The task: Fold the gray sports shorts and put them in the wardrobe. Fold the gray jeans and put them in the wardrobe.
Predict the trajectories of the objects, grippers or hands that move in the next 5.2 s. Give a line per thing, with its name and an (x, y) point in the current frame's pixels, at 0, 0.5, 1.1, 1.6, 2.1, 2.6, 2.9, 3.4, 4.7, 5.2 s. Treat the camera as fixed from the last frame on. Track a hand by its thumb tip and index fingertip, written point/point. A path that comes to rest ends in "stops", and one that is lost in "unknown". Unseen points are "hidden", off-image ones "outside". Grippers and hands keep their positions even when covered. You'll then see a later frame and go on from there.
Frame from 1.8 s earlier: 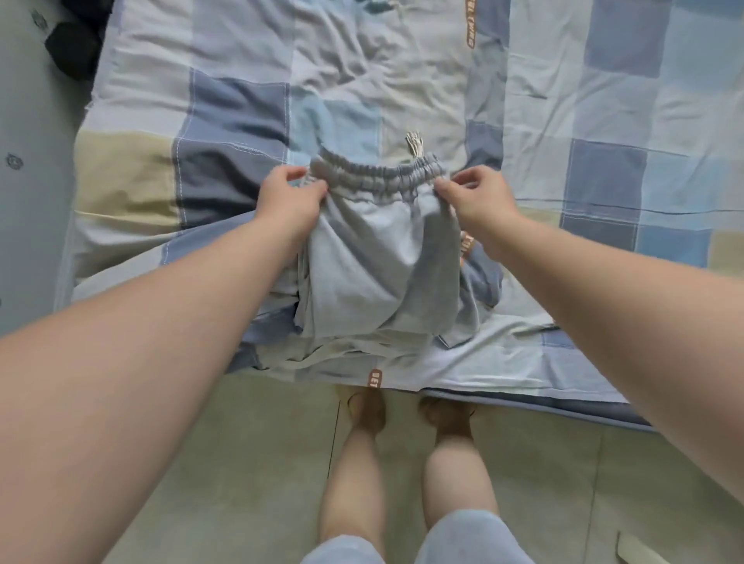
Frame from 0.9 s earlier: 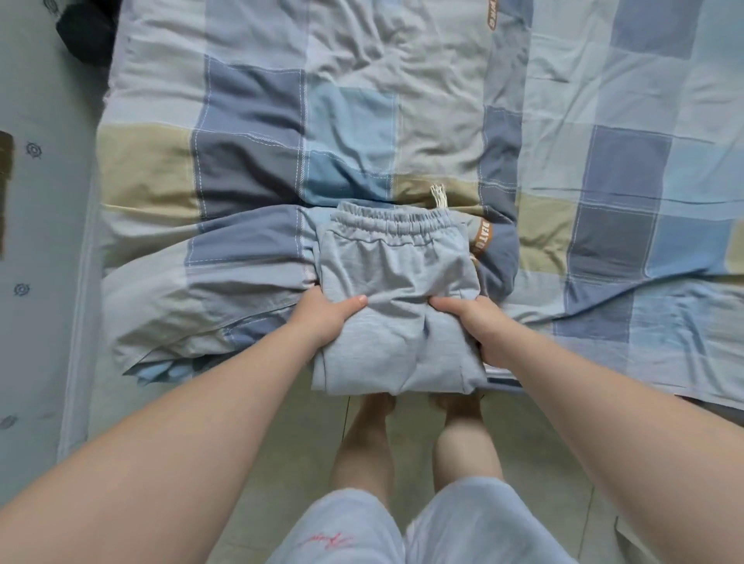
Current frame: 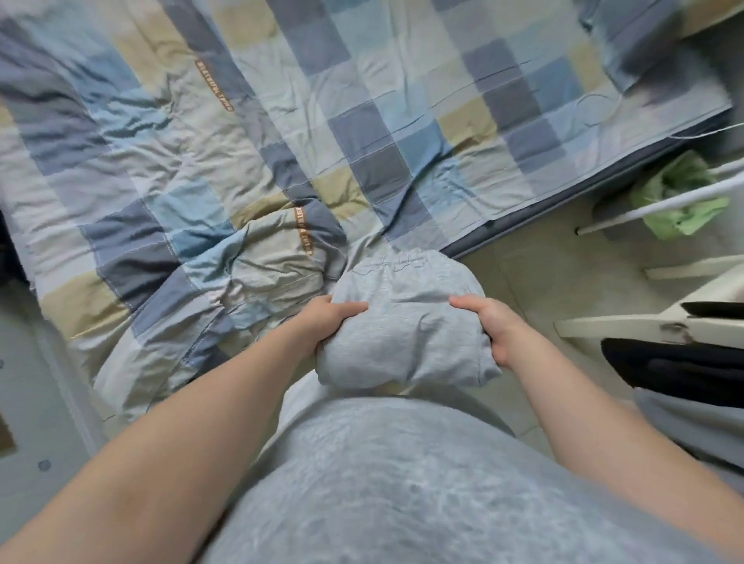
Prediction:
gray sports shorts: (407, 321) (728, 397) outside outside outside outside outside outside stops
left hand: (372, 307)/(360, 308) (738, 372)/(714, 362) outside outside outside outside outside outside outside outside
right hand: (446, 304)/(439, 308) outside outside outside outside outside outside outside outside outside

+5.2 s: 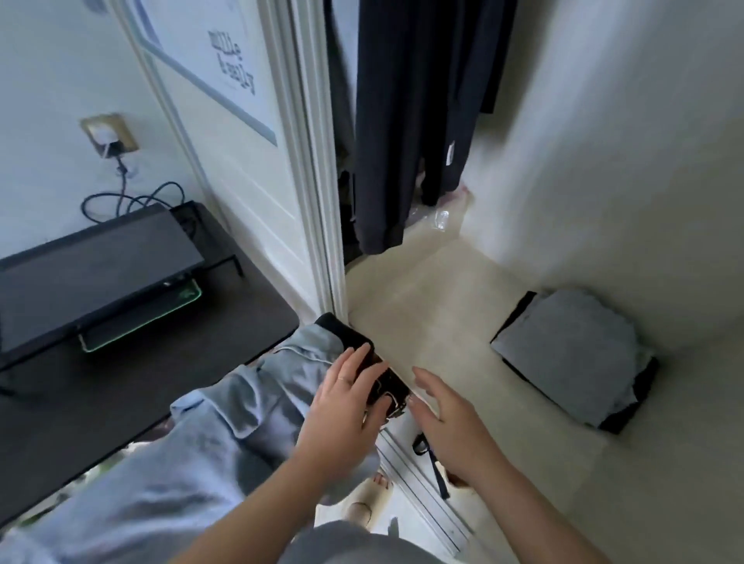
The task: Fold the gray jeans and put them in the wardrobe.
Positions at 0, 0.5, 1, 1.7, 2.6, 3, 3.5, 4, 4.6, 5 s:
gray jeans: (221, 448) (221, 448) (215, 470) (182, 528) hidden hidden hidden hidden hidden hidden
left hand: (387, 395)/(386, 362) outside/(147, 553) outside outside unknown
right hand: (409, 395)/(406, 367) (261, 487)/(260, 438) (224, 499)/(235, 467) outside unknown

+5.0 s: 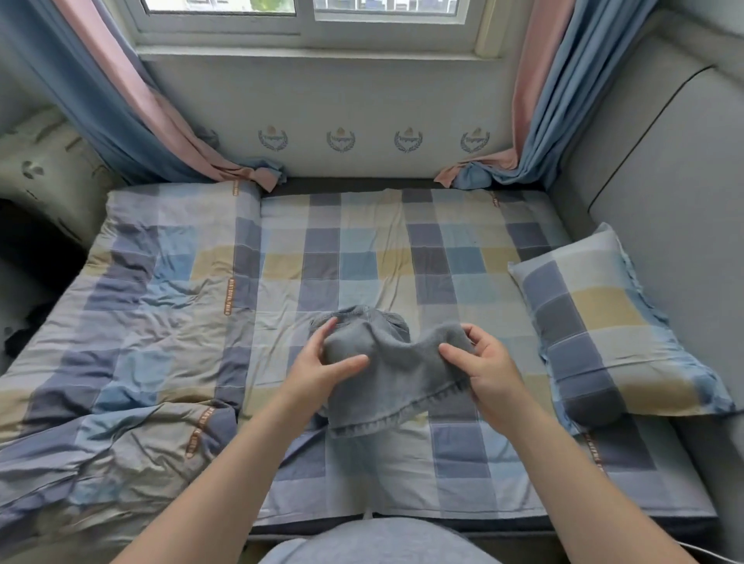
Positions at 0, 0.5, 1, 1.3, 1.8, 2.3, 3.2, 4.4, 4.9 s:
gray jeans: (389, 372) (371, 365) (356, 331) (371, 337) (394, 329) (362, 349) (374, 399) (367, 364) (412, 390)
left hand: (369, 358)/(339, 315) (391, 318)/(392, 310) (366, 227)/(370, 235) (342, 252)/(369, 275) (416, 376)/(416, 368) (372, 273)/(385, 276) (401, 359)/(404, 339) (312, 219)/(348, 251) (389, 362)/(384, 335)
right hand: (441, 349)/(437, 338) (403, 346)/(413, 286) (344, 324)/(359, 281) (386, 298)/(375, 289) (401, 260)/(391, 261) (412, 279)/(365, 288) (390, 273)/(380, 282) (404, 323)/(398, 324) (402, 280)/(392, 291)

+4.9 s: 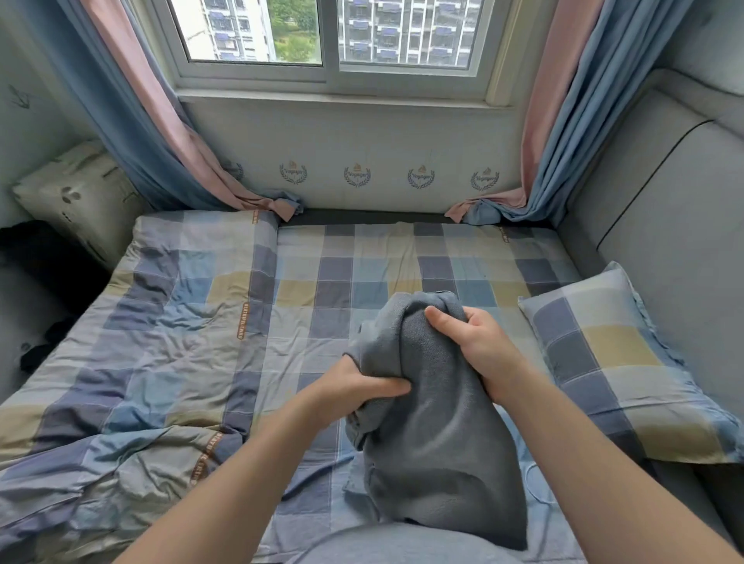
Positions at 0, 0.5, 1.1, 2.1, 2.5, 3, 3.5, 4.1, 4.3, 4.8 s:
gray jeans: (432, 419) (388, 396) (406, 403) (371, 437) (381, 423) (397, 424) (384, 410) (383, 432) (384, 427) (391, 422)
left hand: (410, 390)/(404, 364) (365, 351)/(360, 350) (353, 326)/(367, 344) (343, 334)/(368, 348) (365, 328)/(338, 333) (358, 369)/(364, 340) (329, 335)/(330, 355) (375, 350)/(373, 357) (334, 387)/(346, 378) (257, 419)/(259, 402)
right hand: (425, 310)/(414, 321) (384, 386)/(403, 321) (420, 338)/(450, 355) (395, 401)/(383, 365) (403, 336)/(415, 345) (397, 302)/(413, 306) (455, 318)/(463, 331) (418, 337)/(400, 339) (420, 328)/(401, 328) (494, 324)/(487, 323)

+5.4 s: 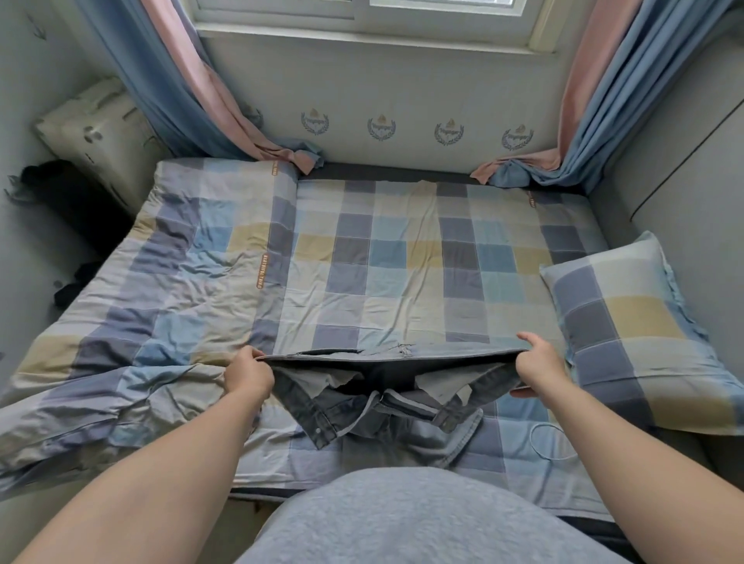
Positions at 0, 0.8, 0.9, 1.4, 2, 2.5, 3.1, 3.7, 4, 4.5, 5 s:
gray jeans: (389, 395) (394, 393) (394, 392) (392, 381) (395, 356) (393, 197) outside outside outside outside outside
left hand: (251, 369)/(264, 360) (269, 355)/(281, 343) (270, 354)/(283, 344) (283, 344)/(283, 348) (277, 305)/(277, 311) outside outside outside unknown
right hand: (535, 365)/(515, 336) (502, 349)/(519, 366) (506, 347)/(523, 366) (495, 337)/(511, 341) (510, 282)/(525, 295) outside outside outside unknown

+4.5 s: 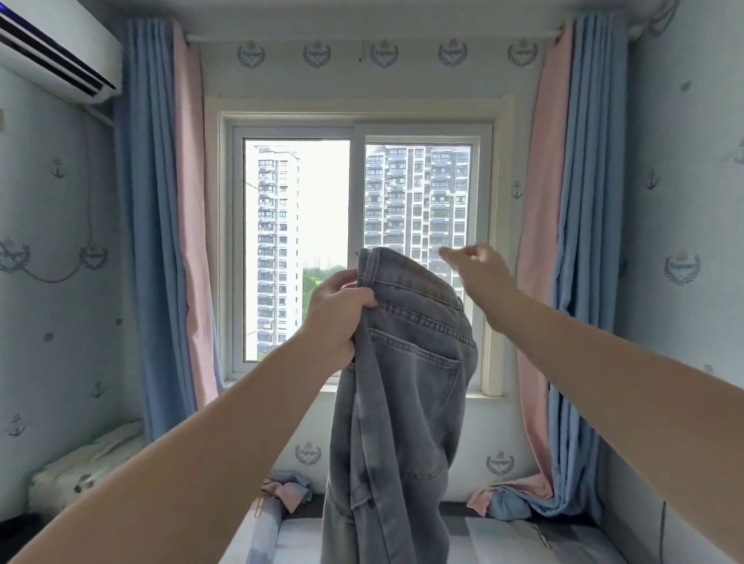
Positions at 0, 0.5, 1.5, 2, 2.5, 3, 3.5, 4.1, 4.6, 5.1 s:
gray jeans: (395, 413) (317, 391) (32, 368) outside outside outside outside outside stops
left hand: (375, 306)/(379, 275) (268, 275)/(274, 246) outside outside outside outside/(96, 553) outside outside outside outside
right hand: (439, 245)/(451, 256) (368, 275)/(379, 269) (149, 125)/(157, 107) outside outside (202, 524)/(195, 526) outside outside outside outside

